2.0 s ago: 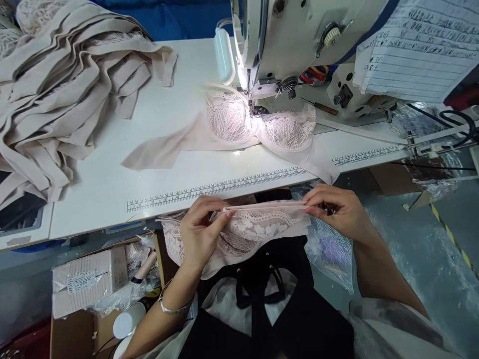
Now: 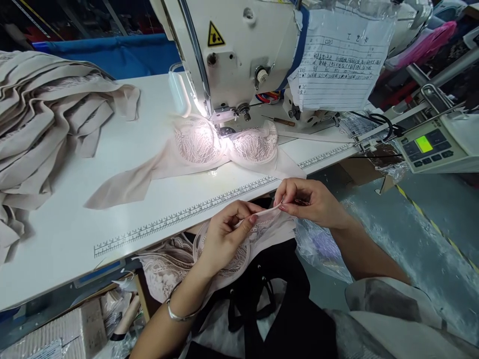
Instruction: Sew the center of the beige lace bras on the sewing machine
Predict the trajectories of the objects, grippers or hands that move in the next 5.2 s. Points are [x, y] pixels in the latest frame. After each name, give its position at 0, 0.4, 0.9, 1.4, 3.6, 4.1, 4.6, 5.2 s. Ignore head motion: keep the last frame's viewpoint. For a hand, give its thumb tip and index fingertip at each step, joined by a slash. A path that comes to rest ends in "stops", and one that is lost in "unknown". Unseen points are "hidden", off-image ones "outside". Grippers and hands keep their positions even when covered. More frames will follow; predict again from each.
beige lace bra: [247, 247] [249, 246] [253, 244] [252, 243] [232, 235] [217, 237] stops
black thread snips: [299, 201] [300, 200] [310, 186] [296, 196] [252, 231] [248, 191] [243, 149] [239, 152]
left hand: [260, 214]/[251, 227] [259, 213]/[249, 227] [274, 204]/[272, 212] [273, 202]/[267, 203] unknown
right hand: [278, 208]/[292, 208] [276, 203]/[291, 204] [287, 186]/[283, 201] [273, 199]/[280, 201] [256, 232]/[257, 232] [239, 133]/[240, 130] [247, 143]/[223, 143] [245, 146]/[223, 143]

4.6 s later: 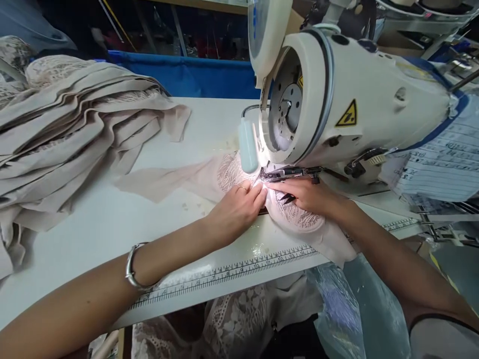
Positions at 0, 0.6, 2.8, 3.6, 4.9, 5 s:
beige lace bra: [263, 191] [260, 191] [258, 196] [245, 200] [237, 192] [238, 192]
black thread snips: [287, 198] [281, 200] [282, 205] [285, 207] stops
left hand: [252, 200]/[263, 195] [247, 189]/[255, 192] [262, 206]/[271, 204] [255, 193]/[250, 201] [258, 200]/[264, 195] [259, 200]/[259, 199]
right hand: [293, 192]/[265, 187] [289, 196]/[265, 185] [285, 191]/[270, 196] [286, 192]/[266, 196] [284, 190]/[268, 194] [281, 192]/[269, 198]

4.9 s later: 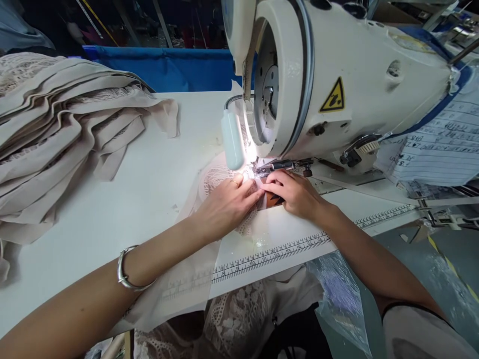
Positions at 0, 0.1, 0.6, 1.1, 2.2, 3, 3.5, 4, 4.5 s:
beige lace bra: [228, 189] [229, 189] [225, 184] [222, 179] [218, 171] [206, 159] [206, 148] stops
beige lace bra: hidden hidden hidden hidden hidden hidden [1, 149] [150, 250] [245, 287]
black thread snips: [278, 200] [278, 203] [278, 200] [278, 203] [283, 201] [283, 198] [294, 219] [320, 298] [275, 276]
left hand: [251, 197]/[258, 191] [252, 197]/[252, 196] [250, 189]/[251, 188] [251, 196]/[250, 182] [246, 194]/[259, 190] [230, 170]/[233, 166] outside [12, 301]/[57, 245] [244, 294]/[242, 294]
right hand: [278, 185]/[262, 190] [275, 187]/[262, 194] [276, 186]/[259, 189] [274, 188]/[261, 194] [281, 186]/[266, 195] [286, 187]/[267, 195] [294, 208]/[277, 216] [266, 307]/[268, 354] [251, 276]/[258, 277]

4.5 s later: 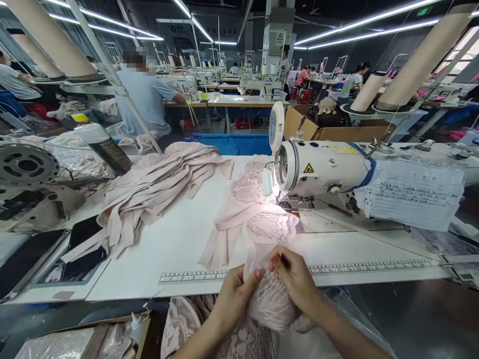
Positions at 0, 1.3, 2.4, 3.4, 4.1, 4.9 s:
beige lace bra: [266, 269] [262, 261] [285, 244] [285, 252] stops
black thread snips: [285, 262] [277, 268] [288, 219] [284, 226] [283, 227] [288, 220]
left hand: [265, 269]/[262, 285] [244, 236]/[252, 248] [278, 223]/[282, 229] [280, 236]/[279, 223] [279, 234]/[278, 214] [281, 235]/[279, 216]
right hand: [271, 252]/[274, 268] [268, 266]/[272, 274] [285, 217]/[287, 221] [284, 217]/[283, 222] [287, 220]/[277, 213] [285, 217]/[287, 221]

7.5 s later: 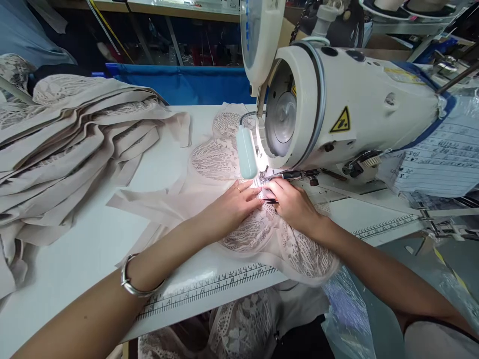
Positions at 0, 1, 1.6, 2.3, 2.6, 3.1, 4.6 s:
beige lace bra: [217, 155] [217, 155] [217, 155] [217, 155] [217, 155] [217, 155] [120, 123]
beige lace bra: [275, 229] [273, 225] [270, 216] [269, 211] [269, 209] [270, 211] [270, 203]
black thread snips: [270, 201] [284, 214] [283, 207] [283, 204] [284, 203] [296, 215] [241, 235]
left hand: [251, 204]/[263, 208] [262, 217]/[275, 211] [270, 226]/[265, 206] [268, 222]/[267, 198] [266, 216]/[267, 199] [267, 218]/[268, 202] [70, 80]/[114, 90]
right hand: [273, 192]/[263, 192] [285, 210]/[268, 193] [288, 204]/[266, 192] [286, 200]/[265, 192] [284, 195]/[270, 192] [299, 203]/[274, 202] [223, 230]/[228, 253]

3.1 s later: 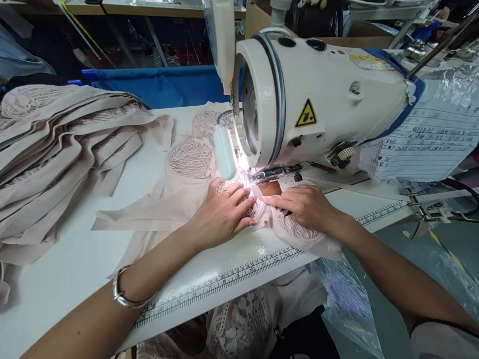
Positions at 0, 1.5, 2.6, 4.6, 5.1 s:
beige lace bra: [195, 154] [84, 132] hidden hidden outside
black thread snips: [286, 211] [226, 237] [235, 302] hidden outside
left hand: [255, 217]/[257, 201] [24, 91]/[77, 98] outside/[194, 330] outside outside
right hand: [288, 199]/[263, 200] [205, 234]/[215, 256] [202, 339]/[233, 310] unknown

